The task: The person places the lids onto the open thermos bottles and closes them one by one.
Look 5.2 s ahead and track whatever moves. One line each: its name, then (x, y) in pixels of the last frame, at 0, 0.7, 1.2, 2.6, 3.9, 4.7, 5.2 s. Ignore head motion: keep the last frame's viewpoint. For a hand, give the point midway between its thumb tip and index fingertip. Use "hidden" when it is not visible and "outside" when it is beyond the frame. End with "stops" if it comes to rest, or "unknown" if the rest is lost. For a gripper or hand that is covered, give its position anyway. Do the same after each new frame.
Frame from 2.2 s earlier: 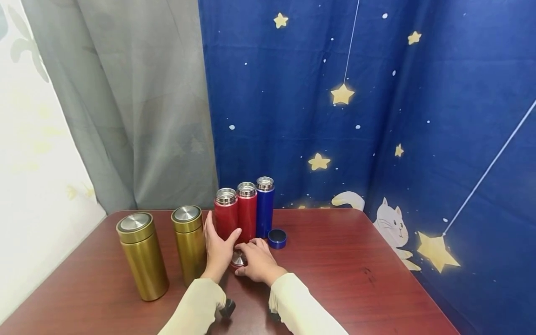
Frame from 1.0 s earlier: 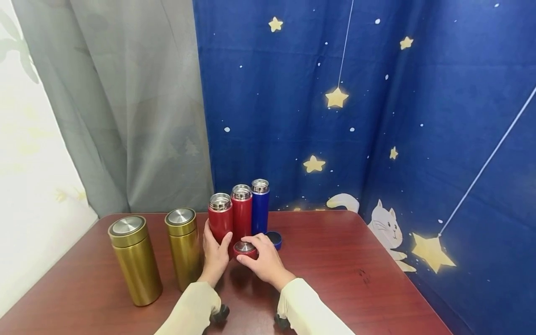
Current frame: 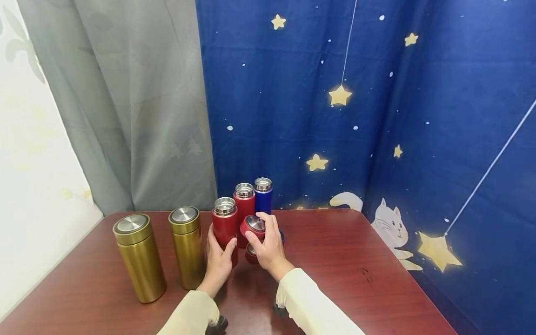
red thermos bottle: (226, 227) (227, 232) (228, 234) (231, 239) (232, 244) stops
red lid with steel top: (254, 227) (250, 215) (248, 211) (232, 204) (230, 208) stops
right hand: (247, 223) (245, 214) (241, 211) (221, 204) (220, 211) stops

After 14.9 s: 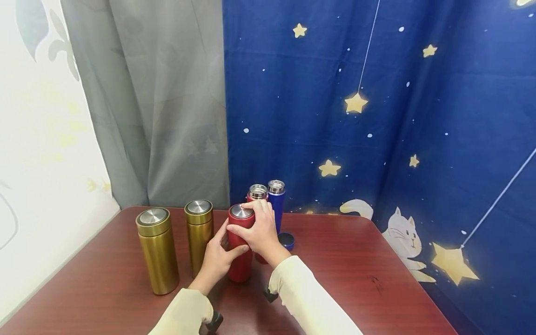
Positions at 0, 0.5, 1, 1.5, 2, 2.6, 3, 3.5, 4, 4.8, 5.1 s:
red thermos bottle: (240, 250) (242, 251) (242, 251) (242, 252) (241, 252) (242, 251) (241, 246) (240, 242) (238, 240) (235, 236) (234, 235)
red lid with steel top: (241, 215) (242, 216) (243, 216) (242, 216) (242, 216) (242, 215) (241, 212) (239, 209) (237, 207) (234, 203) (234, 203)
left hand: (234, 231) (235, 231) (235, 231) (235, 232) (236, 232) (234, 232) (234, 228) (233, 225) (232, 221) (228, 218) (228, 217)
right hand: (231, 215) (232, 216) (233, 216) (230, 216) (229, 215) (230, 213) (239, 215) (248, 225) (253, 235) (255, 253) (257, 255)

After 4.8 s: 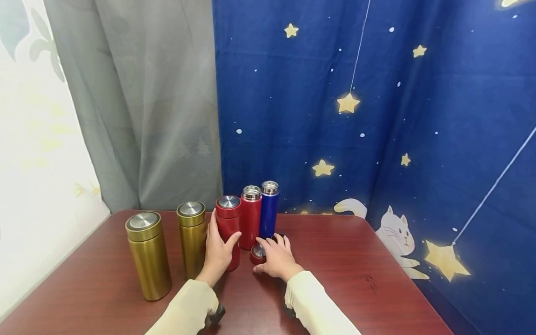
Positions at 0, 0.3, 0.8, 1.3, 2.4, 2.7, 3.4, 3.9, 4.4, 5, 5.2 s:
red thermos bottle: (229, 238) (228, 237) (227, 236) hidden (223, 230) stops
red lid with steel top: (260, 254) (259, 255) (260, 255) (262, 258) (267, 263) (268, 263) (277, 255) (278, 250) (277, 248) (277, 243) (276, 242)
right hand: (250, 255) (251, 257) (253, 256) (255, 258) (258, 264) (259, 263) (267, 254) (268, 250) (268, 248) (268, 242) (268, 240)

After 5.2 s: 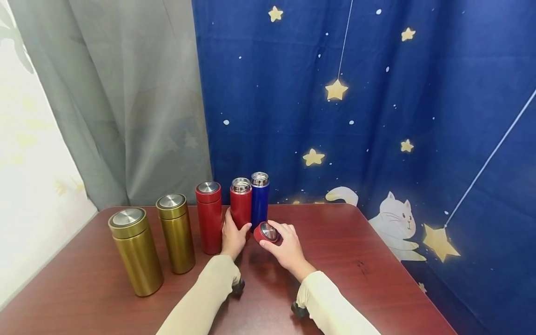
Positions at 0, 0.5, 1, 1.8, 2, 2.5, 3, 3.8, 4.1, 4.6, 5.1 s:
red thermos bottle: (241, 207) (241, 209) (242, 214) (244, 221) (244, 222) (246, 225) (247, 228) (247, 232) stops
red lid with steel top: (266, 234) (266, 228) (266, 222) (264, 209) (264, 205) (263, 200) (258, 194) (249, 195) stops
left hand: (234, 215) (236, 217) (237, 220) (238, 227) (239, 229) (240, 231) (242, 233) (242, 236) (242, 237) (243, 228) (243, 212)
right hand: (259, 232) (259, 226) (259, 220) (259, 207) (259, 204) (257, 199) (251, 193) (239, 193) (237, 198) stops

